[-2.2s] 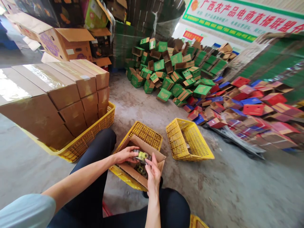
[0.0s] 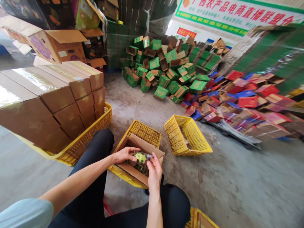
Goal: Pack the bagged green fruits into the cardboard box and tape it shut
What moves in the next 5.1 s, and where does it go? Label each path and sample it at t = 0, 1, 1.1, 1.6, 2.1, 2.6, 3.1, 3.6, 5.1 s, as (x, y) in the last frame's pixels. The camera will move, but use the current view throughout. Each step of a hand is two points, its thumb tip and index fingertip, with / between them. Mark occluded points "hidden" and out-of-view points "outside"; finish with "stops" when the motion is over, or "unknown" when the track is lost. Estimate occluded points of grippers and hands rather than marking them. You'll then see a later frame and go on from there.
left hand: (136, 161)/(141, 150) (137, 160)/(138, 140) (137, 159)/(137, 140) (138, 157)/(138, 149) (137, 163)/(139, 154) (135, 145)/(139, 149) (136, 155)/(139, 145) (137, 158)/(140, 147) (130, 160)/(133, 157)
right hand: (148, 160)/(153, 152) (144, 160)/(145, 155) (144, 160)/(146, 155) (145, 159)/(148, 152) (141, 159)/(141, 155) (149, 159)/(148, 158) (148, 158)/(147, 153) (144, 160)/(145, 156) (148, 159)/(148, 159)

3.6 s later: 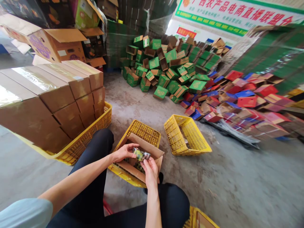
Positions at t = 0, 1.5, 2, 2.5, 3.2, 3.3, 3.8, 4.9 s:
green fruit in clear plastic bag: (140, 155) (143, 153) (145, 163) (145, 163) hidden hidden hidden hidden
left hand: (136, 158)/(139, 146) (129, 159)/(133, 156) (129, 161)/(130, 159) (128, 161)/(131, 159) (135, 156)/(138, 154) (136, 155)/(139, 146) (136, 148)/(134, 149) (137, 153)/(139, 147)
right hand: (144, 159)/(145, 155) (148, 158)/(148, 158) (152, 160)/(151, 159) (151, 160)/(150, 158) (141, 159)/(140, 159) (143, 159)/(142, 158) (147, 157)/(145, 156) (152, 157)/(151, 151)

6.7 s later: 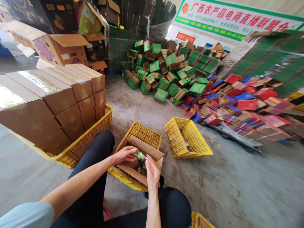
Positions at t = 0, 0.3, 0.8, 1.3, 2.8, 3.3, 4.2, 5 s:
left hand: (137, 149)/(138, 150) (136, 153)/(137, 143) (137, 160)/(141, 148) (138, 156)/(140, 151) (137, 158)/(139, 152) (136, 158)/(136, 155) (136, 157)/(138, 150) (137, 161)/(140, 149)
right hand: (147, 161)/(145, 157) (148, 160)/(148, 154) (146, 161)/(151, 154) (148, 161)/(147, 158) (149, 160)/(147, 157) (145, 161)/(146, 156) (150, 160)/(150, 155) (147, 161)/(147, 159)

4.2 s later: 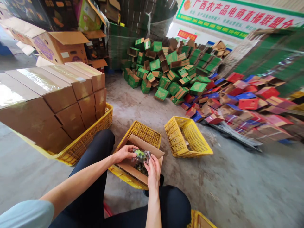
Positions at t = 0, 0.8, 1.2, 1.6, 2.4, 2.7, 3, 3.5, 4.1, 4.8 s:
green fruit in clear plastic bag: (141, 155) (141, 155) (140, 154) (140, 155) (139, 157) (141, 158) (144, 157) (138, 155) (137, 162) (142, 158)
left hand: (137, 155)/(139, 149) (137, 160)/(140, 147) (137, 154)/(139, 146) (136, 158)/(141, 144) (138, 160)/(139, 155) (137, 160)/(140, 150) (138, 160)/(142, 153) (138, 163)/(143, 154) (137, 161)/(141, 158) (138, 159)/(139, 157)
right hand: (150, 159)/(151, 154) (148, 160)/(147, 158) (147, 160)/(147, 153) (146, 159)/(148, 154) (143, 159)/(144, 154) (147, 159)/(145, 158) (148, 159)/(147, 158) (146, 160)/(141, 155) (147, 158)/(147, 154) (149, 159)/(150, 156)

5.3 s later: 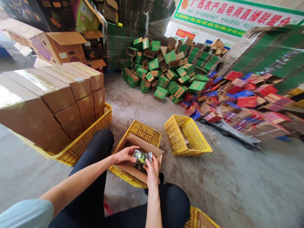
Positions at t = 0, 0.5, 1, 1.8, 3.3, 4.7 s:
left hand: (136, 161)/(141, 148) (137, 156)/(140, 147) (137, 156)/(139, 145) (137, 153)/(138, 154) (136, 149)/(133, 152) (137, 156)/(137, 154)
right hand: (147, 158)/(151, 153) (147, 158)/(149, 153) (147, 157)/(148, 154) (148, 158)/(149, 156) (148, 158)/(149, 155) (146, 158)/(144, 159)

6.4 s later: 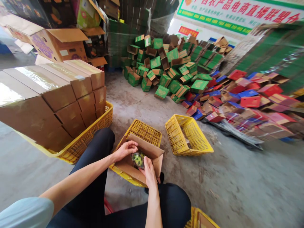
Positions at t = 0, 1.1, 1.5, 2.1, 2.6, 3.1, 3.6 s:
green fruit in clear plastic bag: (138, 160) (139, 155) (138, 151) (142, 154) (140, 154) (140, 153) (143, 153)
left hand: (137, 150)/(137, 146) (136, 144)/(137, 149) (136, 149)/(135, 142) (137, 156)/(140, 146) (138, 154)/(140, 146) (137, 151)/(139, 147) (136, 145)/(138, 145)
right hand: (145, 157)/(143, 156) (145, 158)/(144, 156) (143, 160)/(142, 158) (144, 158)/(146, 153) (141, 159)/(144, 154) (145, 158)/(145, 154) (151, 158)/(151, 156)

